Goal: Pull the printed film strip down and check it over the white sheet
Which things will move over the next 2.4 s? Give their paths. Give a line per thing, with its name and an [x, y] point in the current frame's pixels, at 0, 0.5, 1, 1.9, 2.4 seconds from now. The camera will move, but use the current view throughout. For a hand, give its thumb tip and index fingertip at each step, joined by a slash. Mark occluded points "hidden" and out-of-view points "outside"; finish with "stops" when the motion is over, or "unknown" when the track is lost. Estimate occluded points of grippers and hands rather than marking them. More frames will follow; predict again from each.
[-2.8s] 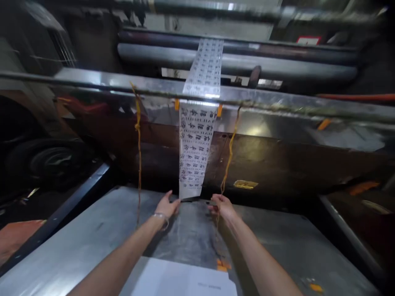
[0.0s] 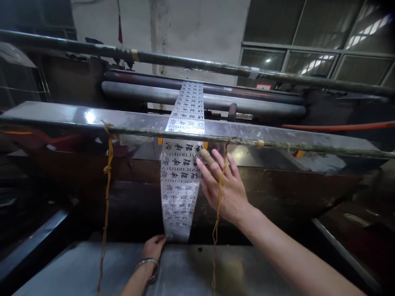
printed silver film strip: [182, 164] [186, 161] [192, 149] [197, 161] [196, 163]
left hand: [165, 237]/[167, 238] [167, 238]/[167, 239] [174, 232]/[173, 235] [177, 231]/[177, 232] [180, 238]/[180, 236]
right hand: [203, 178]/[196, 161] [202, 166]/[198, 147] [210, 241]/[206, 239] [195, 240]/[198, 246] [187, 227]/[185, 223]

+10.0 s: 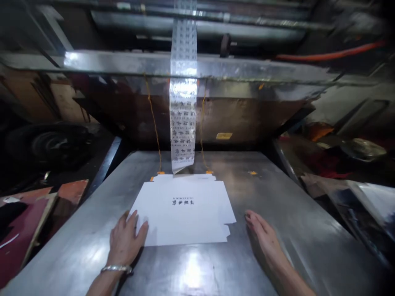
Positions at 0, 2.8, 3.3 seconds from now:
printed silver film strip: [183, 111] [183, 118] [195, 139]
left hand: [143, 224]/[136, 214] [180, 188]/[181, 193] [190, 243]/[186, 242]

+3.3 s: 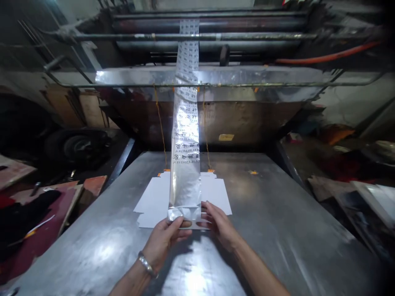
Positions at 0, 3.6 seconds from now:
printed silver film strip: [186, 132] [178, 123]
left hand: [185, 215]/[184, 218] [155, 234]/[162, 221]
right hand: [209, 204]/[200, 205] [191, 207]/[196, 215]

